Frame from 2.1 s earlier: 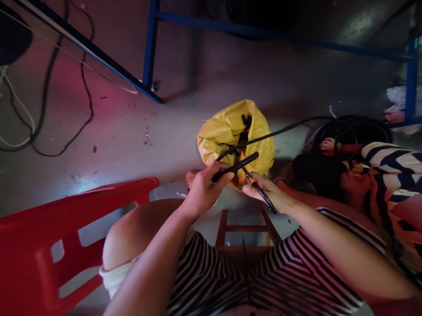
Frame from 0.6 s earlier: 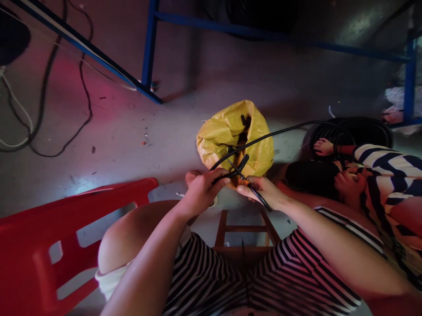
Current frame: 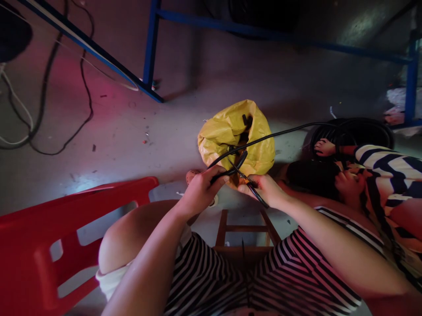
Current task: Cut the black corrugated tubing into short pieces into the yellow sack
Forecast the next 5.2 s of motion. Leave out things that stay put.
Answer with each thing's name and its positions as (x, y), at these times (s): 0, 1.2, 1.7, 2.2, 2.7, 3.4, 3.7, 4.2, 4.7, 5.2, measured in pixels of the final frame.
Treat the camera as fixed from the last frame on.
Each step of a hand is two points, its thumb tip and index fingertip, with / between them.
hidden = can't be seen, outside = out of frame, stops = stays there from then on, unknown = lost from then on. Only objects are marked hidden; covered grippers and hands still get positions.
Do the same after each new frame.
black and orange scissors: (251, 185) (288, 150) (283, 161) (255, 180) (257, 175) (257, 177) (255, 180) (253, 183) (252, 186) (253, 188)
long black corrugated tubing: (226, 174) (243, 170) (224, 160) (222, 157) (227, 160) (231, 165) (230, 166) (230, 165) (231, 168) (233, 172)
left hand: (227, 176)/(229, 175) (232, 179)/(234, 174) (218, 166)/(219, 164) (216, 165)/(217, 163) (219, 168)/(220, 167) (225, 173)/(226, 175) (229, 172)/(227, 173) (231, 169)/(229, 166) (231, 172)/(230, 167) (233, 177)/(235, 171)
right hand: (235, 189)/(245, 192) (269, 154)/(273, 160) (262, 162)/(269, 165) (242, 187)/(253, 190) (246, 181)/(254, 186) (244, 181)/(254, 185) (241, 186)/(251, 187) (241, 187)/(247, 191) (238, 186)/(245, 190) (236, 190)/(245, 190)

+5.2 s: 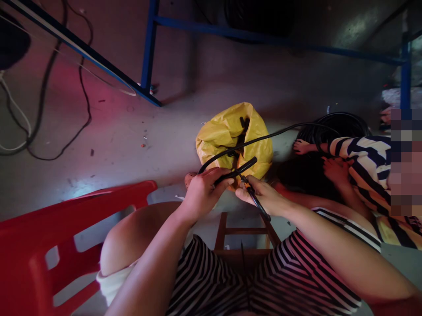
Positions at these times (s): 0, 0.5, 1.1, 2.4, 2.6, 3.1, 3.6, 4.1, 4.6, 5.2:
black and orange scissors: (251, 190) (247, 189) (250, 188) (245, 188) (244, 187) (246, 188) (261, 162) (267, 130) (263, 136) (252, 143)
long black corrugated tubing: (231, 175) (227, 174) (228, 173) (222, 171) (222, 171) (219, 172) (221, 173) (236, 171) (231, 174) (229, 177)
left hand: (231, 179)/(232, 173) (226, 177)/(229, 172) (228, 177)/(230, 173) (224, 174)/(224, 172) (223, 173)/(225, 171) (223, 173)/(224, 170) (224, 176)/(225, 172) (253, 240)/(259, 230) (260, 239)/(262, 228) (262, 233)/(265, 224)
right hand: (234, 193)/(243, 192) (231, 191)/(242, 194) (235, 193)/(248, 198) (229, 191)/(248, 196) (229, 190)/(248, 196) (230, 190)/(245, 195) (250, 161)/(258, 171) (263, 132)/(268, 130) (259, 136)/(262, 134) (240, 144)/(249, 144)

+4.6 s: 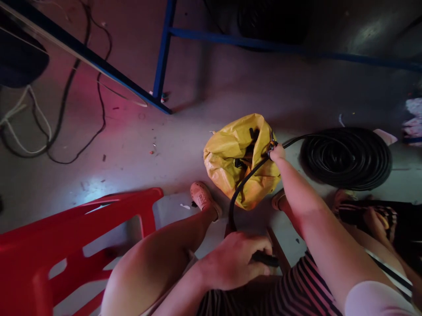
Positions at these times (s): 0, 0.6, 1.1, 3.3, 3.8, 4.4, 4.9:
black and orange scissors: (272, 146) (262, 156) (264, 177) outside outside (313, 171) (304, 179)
long black corrugated tubing: (239, 189) (237, 195) (242, 201) (290, 238) (300, 237) (262, 196) (259, 201)
left hand: (271, 277)/(274, 261) (274, 268)/(277, 256) (279, 250)/(281, 236) unknown
right hand: (268, 146)/(271, 144) (249, 157)/(259, 157) (249, 189)/(255, 182) outside outside (293, 169)/(302, 177) (279, 180)/(290, 187)

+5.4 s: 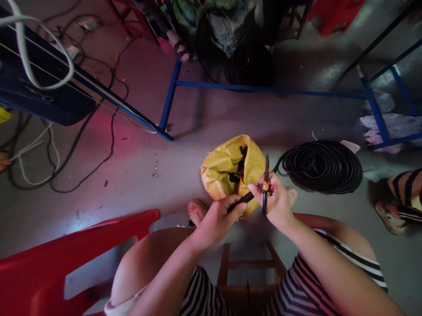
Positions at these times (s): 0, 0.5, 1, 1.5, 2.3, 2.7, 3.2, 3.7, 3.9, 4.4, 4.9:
black and orange scissors: (266, 185) (268, 173) (268, 174) (267, 174) (274, 187) (268, 193) (272, 192) (259, 209) (258, 208) stops
long black corrugated tubing: (244, 199) (244, 193) (243, 195) (241, 193) (227, 180) (227, 184) (221, 186) (232, 191) (234, 192) stops
left hand: (246, 204)/(244, 213) (242, 202)/(243, 209) (242, 202)/(240, 211) (238, 201)/(240, 201) (223, 188)/(224, 189) (220, 193)/(220, 195) (214, 197)/(214, 199) (229, 198)/(227, 198) (231, 199)/(230, 199) (230, 199)/(228, 200) (232, 200)/(232, 200)
right hand: (250, 185)/(260, 186) (251, 175)/(262, 179) (250, 176)/(261, 177) (250, 176)/(259, 179) (265, 187)/(261, 192) (260, 200)/(255, 197) (263, 199)/(257, 194) (249, 215)/(251, 215) (247, 210)/(251, 215) (242, 209)/(248, 213) (244, 207)/(246, 214)

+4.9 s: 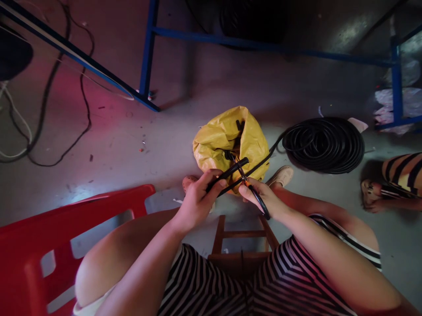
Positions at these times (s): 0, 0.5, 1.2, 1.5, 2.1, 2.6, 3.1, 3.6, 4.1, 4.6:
black and orange scissors: (251, 186) (248, 186) (245, 186) (245, 186) (243, 185) (250, 172) (264, 153) (261, 175) (255, 180) (254, 179)
long black corrugated tubing: (227, 173) (223, 172) (220, 172) (220, 172) (217, 170) (227, 181) (234, 173) (224, 161) (228, 165) (229, 166)
left hand: (224, 180)/(225, 179) (217, 178)/(220, 175) (218, 177)/(219, 178) (217, 177)/(218, 177) (212, 176)/(214, 176) (227, 186)/(229, 183) (224, 182)/(227, 182) (213, 170)/(215, 172) (217, 173)/(218, 176) (219, 173)/(220, 176)
right hand: (237, 188)/(240, 193) (235, 190)/(246, 196) (232, 191)/(245, 195) (232, 191)/(243, 196) (231, 191)/(242, 195) (233, 180)/(240, 181) (246, 158)/(252, 161) (251, 177)/(251, 183) (242, 181)/(245, 186) (239, 182)/(246, 185)

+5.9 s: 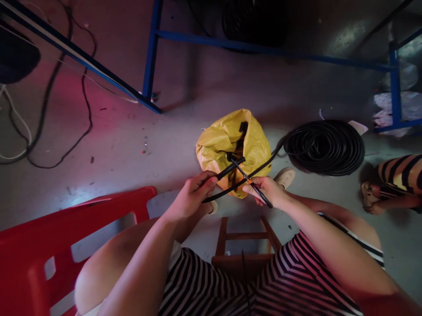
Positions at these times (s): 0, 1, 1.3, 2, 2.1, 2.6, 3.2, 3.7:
long black corrugated tubing: (226, 171) (224, 170) (228, 172) (231, 174) (231, 174) (232, 174) (233, 177) (230, 178)
left hand: (218, 177)/(220, 184) (218, 175)/(219, 178) (223, 176)/(224, 181) (228, 178)/(228, 179) (228, 178)/(229, 179) (231, 179)/(231, 180) (232, 182)/(233, 184) (231, 182)/(231, 183)
right hand: (239, 189)/(250, 194) (241, 188)/(249, 195) (239, 193)/(245, 195) (238, 196)/(246, 196) (237, 196)/(246, 196) (238, 195)/(243, 195) (238, 195)/(244, 196) (238, 192)/(250, 205)

